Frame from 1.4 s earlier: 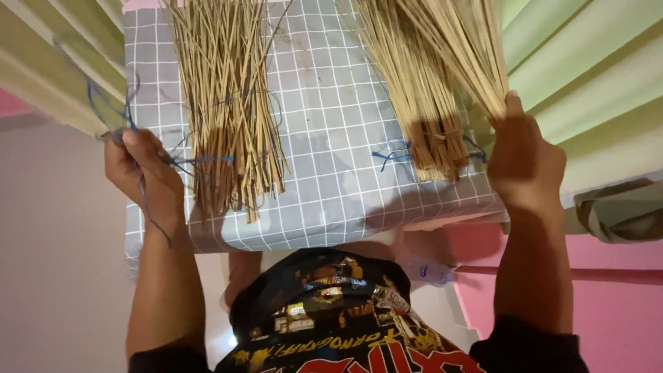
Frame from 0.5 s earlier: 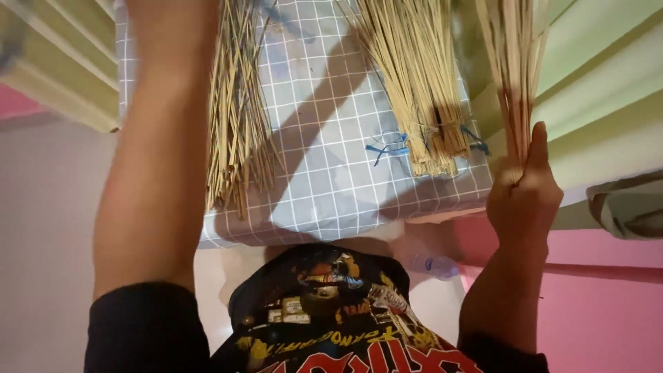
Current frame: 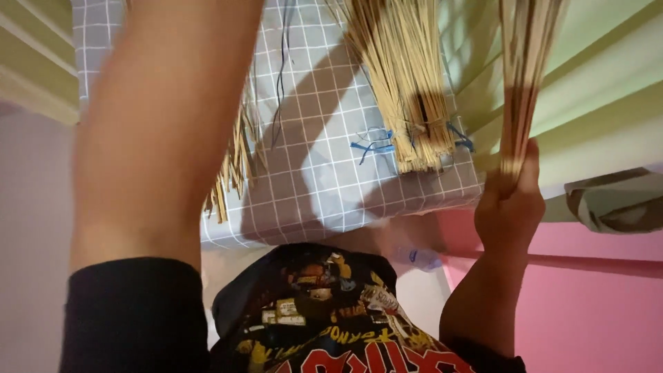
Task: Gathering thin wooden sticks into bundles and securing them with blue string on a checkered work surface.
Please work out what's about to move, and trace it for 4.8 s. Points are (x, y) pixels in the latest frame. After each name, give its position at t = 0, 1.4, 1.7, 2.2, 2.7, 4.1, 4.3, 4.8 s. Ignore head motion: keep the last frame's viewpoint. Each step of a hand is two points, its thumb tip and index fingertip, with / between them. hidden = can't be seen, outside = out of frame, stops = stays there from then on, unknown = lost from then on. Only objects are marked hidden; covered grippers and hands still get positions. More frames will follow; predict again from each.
bundle of thin wooden sticks: (526, 57) (570, 80) (554, 87) (527, 82) (529, 86) (493, 75) (494, 68) (513, 81)
long blue string: (284, 47) (393, 102) (379, 129) (350, 155) stops
left hand: outside (355, 14)/outside (359, 140)/(364, 119) (325, 140)/(349, 135) unknown
right hand: (499, 173)/(536, 142) (525, 183)/(564, 155) (514, 184)/(549, 156) (496, 182)/(532, 156) (496, 183)/(530, 157) (474, 179)/(508, 151) (474, 180)/(509, 153) (486, 183)/(519, 161)

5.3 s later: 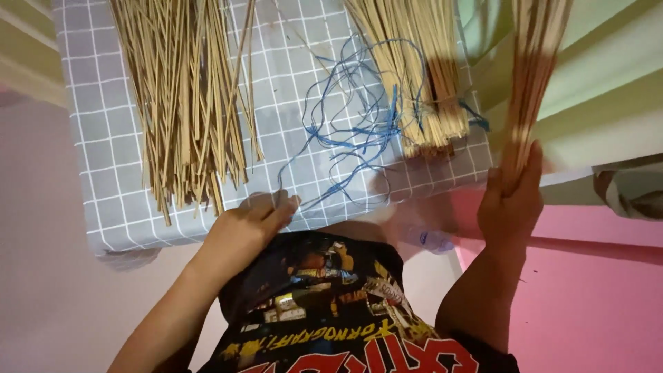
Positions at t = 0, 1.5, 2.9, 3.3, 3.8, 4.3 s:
bundle of thin wooden sticks: (536, 57) (539, 24) (513, 24) (503, 19) (290, 38) (153, 56)
long blue string: (344, 130) (312, 127) stops
blue string tie: hidden hidden hidden hidden (330, 199) (297, 170)
thin wooden stick: (242, 47) outside hidden hidden hidden hidden
left hand: (271, 223)/(295, 198) (276, 36)/(275, 11) (190, 54)/(207, 41) (192, 48)/(197, 46) (304, 160)/(312, 140) (241, 95)/(254, 101)
right hand: (499, 171)/(538, 145) (496, 173)/(535, 147) (483, 172)/(524, 146) (465, 177)/(494, 158) (325, 180)/(324, 162) (304, 179)/(302, 142)

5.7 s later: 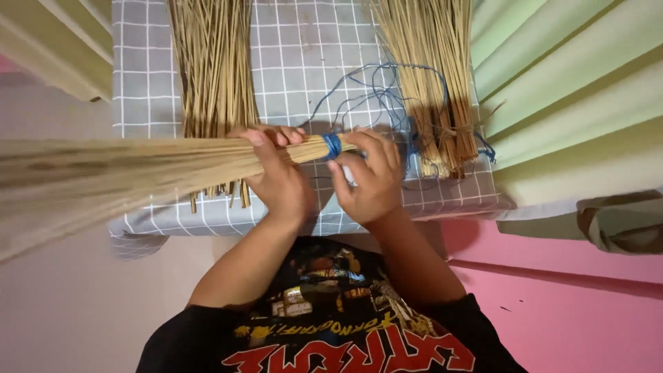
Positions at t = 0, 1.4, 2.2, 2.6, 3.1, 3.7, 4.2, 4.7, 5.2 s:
bundle of thin wooden sticks: (135, 178) (150, 139) (104, 159) (87, 160) (124, 159) (90, 172) (109, 165) (121, 159) (128, 156)
long blue string: (371, 104) (371, 104) (371, 104) (371, 104) (371, 104) (371, 104) (371, 104) (351, 118) (372, 107)
blue string tie: (333, 145) (337, 175) (290, 144) (287, 151) (328, 171) (549, 152) (407, 129) hidden hidden
left hand: (251, 134)/(258, 132) (256, 146)/(262, 151) (161, 133)/(190, 142) (135, 131)/(174, 146) (192, 139)/(217, 152) (139, 142)/(172, 158) (164, 138)/(188, 152) (181, 135)/(192, 143) (181, 134)/(193, 140)
right hand: (332, 160)/(340, 162) (357, 163)/(344, 159) (414, 226)/(404, 223) (574, 170)/(586, 163) (361, 188)/(382, 128) (568, 155)/(562, 149) (431, 100)/(413, 105) (353, 146)/(350, 126) (347, 162)/(351, 140)

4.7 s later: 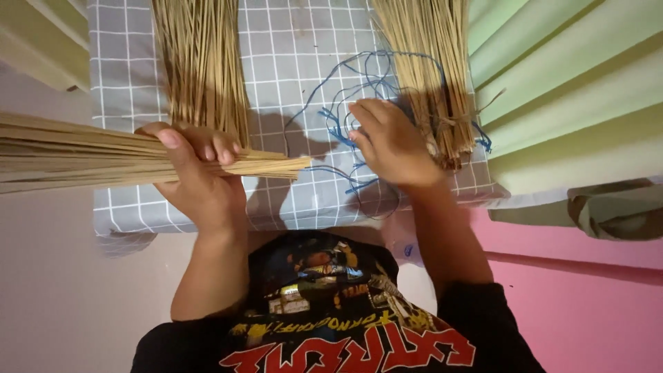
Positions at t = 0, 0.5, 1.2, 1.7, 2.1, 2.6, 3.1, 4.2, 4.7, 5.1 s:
bundle of thin wooden sticks: (98, 157) (107, 154) (102, 148) (105, 140) (115, 136) (112, 130) (111, 126) (347, 24) (360, 25) (381, 18)
long blue string: (350, 109) (371, 96) (386, 96) (373, 85) (381, 101) (381, 101) (380, 89) (402, 108) stops
a few thin wooden sticks: hidden hidden hidden hidden hidden hidden hidden hidden (321, 36) (334, 48)
left hand: (165, 130)/(178, 138) (165, 129)/(178, 134) (170, 127)/(181, 132) (185, 123)/(197, 132) (197, 122)/(208, 131) (208, 124)/(216, 131) (213, 125)/(217, 133) (335, 122)/(336, 103) (336, 142)/(330, 113) (317, 125)/(319, 116)
right hand: (349, 137)/(345, 116) (342, 153)/(346, 130) (325, 158)/(338, 141) (357, 141)/(361, 123) (369, 255)/(371, 246) (371, 192)/(367, 187) (350, 133)/(370, 141) (332, 127)/(328, 136) (331, 116)/(325, 120) (339, 110)/(336, 118)

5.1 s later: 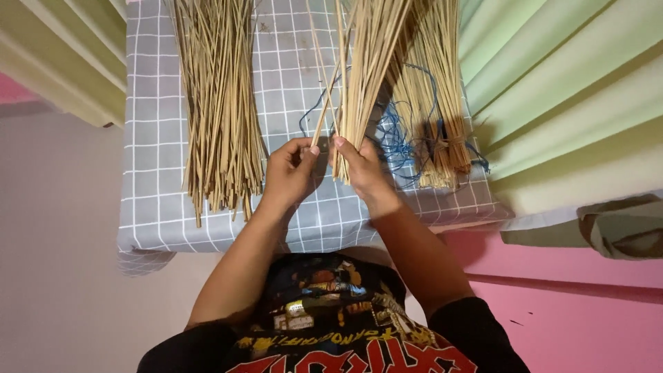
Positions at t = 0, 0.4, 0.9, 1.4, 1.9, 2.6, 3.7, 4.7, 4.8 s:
bundle of thin wooden sticks: (371, 57) (392, 52) (379, 54) (378, 56) (373, 58) (345, 56) (340, 57) (367, 65) (367, 62)
a few thin wooden sticks: (331, 83) (281, 74) (241, 73) (232, 74) hidden hidden hidden hidden hidden
left hand: (318, 149)/(319, 142) (251, 138)/(255, 136) (207, 140)/(207, 142) (195, 141)/(196, 136) (204, 149)/(202, 146) (314, 175)/(316, 162) (316, 181)/(319, 180) (296, 173)/(295, 168) (326, 184)/(322, 174)
right hand: (337, 136)/(336, 143) (348, 132)/(347, 134) (339, 137)/(340, 139) (339, 139)/(339, 141) (336, 141)/(336, 143) (323, 153)/(322, 147) (317, 162)/(319, 155) (321, 160)/(328, 144) (319, 160)/(325, 146)

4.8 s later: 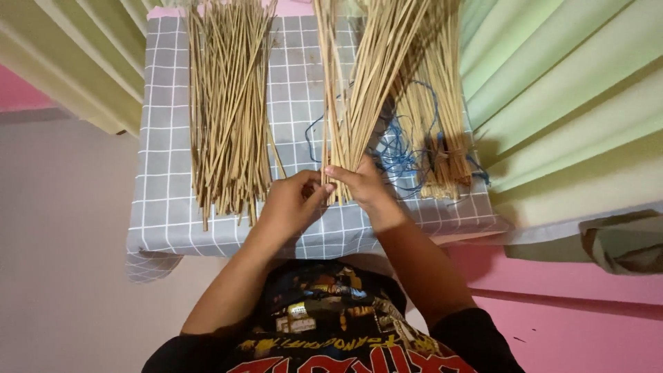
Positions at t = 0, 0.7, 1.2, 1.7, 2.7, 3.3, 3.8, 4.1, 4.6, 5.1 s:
bundle of thin wooden sticks: (371, 78) (382, 72) (380, 73) (396, 73) (378, 80) (375, 93) (380, 92) (381, 94) (373, 94) (389, 94)
thin wooden stick: (324, 104) (176, 103) (181, 110) hidden hidden hidden hidden hidden hidden hidden
left hand: (329, 191)/(326, 182) (176, 172)/(177, 172) (175, 178)/(173, 173) (344, 199)/(333, 185) (185, 178)/(185, 175) (310, 184)/(308, 178) (306, 189)/(311, 190) (176, 163)/(183, 173) (295, 184)/(290, 181) (291, 188)/(296, 186)

